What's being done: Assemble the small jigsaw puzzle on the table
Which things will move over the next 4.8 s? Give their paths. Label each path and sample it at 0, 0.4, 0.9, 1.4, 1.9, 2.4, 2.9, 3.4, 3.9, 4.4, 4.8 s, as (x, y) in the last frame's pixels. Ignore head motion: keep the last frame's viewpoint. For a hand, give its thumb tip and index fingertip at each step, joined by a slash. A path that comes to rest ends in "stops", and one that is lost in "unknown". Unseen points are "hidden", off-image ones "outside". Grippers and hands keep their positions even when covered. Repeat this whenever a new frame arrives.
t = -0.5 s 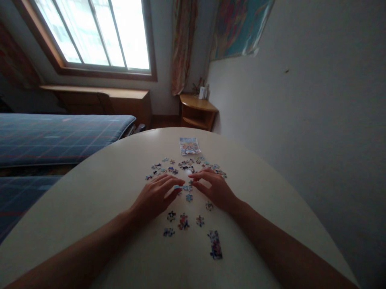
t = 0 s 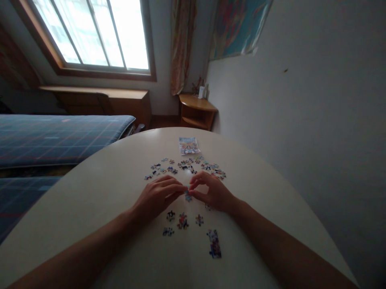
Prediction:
light blue patterned puzzle piece: hidden hidden hidden hidden hidden hidden (193, 179) (193, 185) stops
left hand: (183, 192)/(188, 191) (184, 190)/(184, 189) (182, 188)/(182, 187) (182, 188)/(182, 188) (180, 186)/(181, 184) (182, 187)/(183, 186) (184, 197)/(191, 193) stops
right hand: (189, 194)/(191, 185) (189, 192)/(187, 184) (189, 190)/(188, 185) (189, 189)/(188, 185) (189, 188)/(187, 184) (189, 193)/(186, 184) (197, 181)/(191, 177) (195, 184)/(192, 183) stops

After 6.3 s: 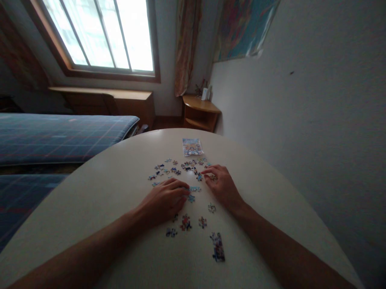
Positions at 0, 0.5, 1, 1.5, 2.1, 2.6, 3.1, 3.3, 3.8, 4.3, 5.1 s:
right hand: (205, 176)/(201, 174) (204, 178)/(200, 176) (218, 169)/(214, 162) (220, 167)/(216, 161) (209, 172)/(209, 165) (213, 171)/(209, 169) (211, 173)/(209, 171) (209, 174)/(209, 171) (203, 177)/(201, 177) (204, 177)/(200, 177) (204, 185)/(200, 184)

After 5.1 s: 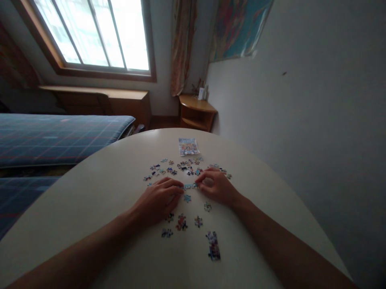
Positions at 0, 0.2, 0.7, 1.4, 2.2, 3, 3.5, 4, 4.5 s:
right hand: (200, 185)/(196, 183) (201, 185)/(197, 184) (201, 185)/(199, 185) (202, 186)/(199, 187) (205, 172)/(201, 171) (204, 175)/(199, 173) (213, 215)/(210, 207) (208, 214)/(209, 207) (211, 168)/(207, 164)

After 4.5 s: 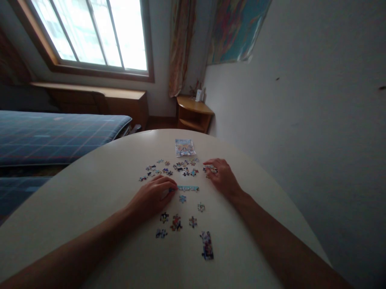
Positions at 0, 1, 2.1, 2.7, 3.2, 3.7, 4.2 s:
dark multicolored puzzle piece: (169, 173) (169, 173) (169, 173) (169, 173) (169, 173) (169, 173) (179, 190)
left hand: (174, 191)/(178, 191) (173, 192)/(178, 192) (156, 176)/(159, 172) (158, 177)/(162, 173) (157, 177)/(163, 170) (164, 177)/(168, 169) (174, 189)/(176, 178)
right hand: (207, 169)/(203, 165) (204, 172)/(200, 167) (210, 167)/(207, 165) (209, 168)/(206, 165) (208, 168)/(206, 166) (205, 171)/(201, 169) (176, 198)/(182, 190)

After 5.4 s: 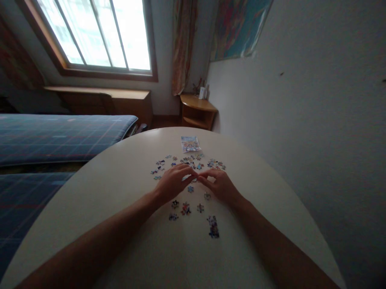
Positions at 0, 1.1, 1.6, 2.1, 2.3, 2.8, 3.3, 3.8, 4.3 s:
left hand: (195, 177)/(196, 177) (192, 177)/(193, 178) (191, 178)/(192, 179) (194, 182)/(195, 183) (194, 182)/(195, 184) (194, 185)/(194, 184) (194, 185)/(194, 183) (195, 183)/(193, 182) (194, 180)/(194, 181)

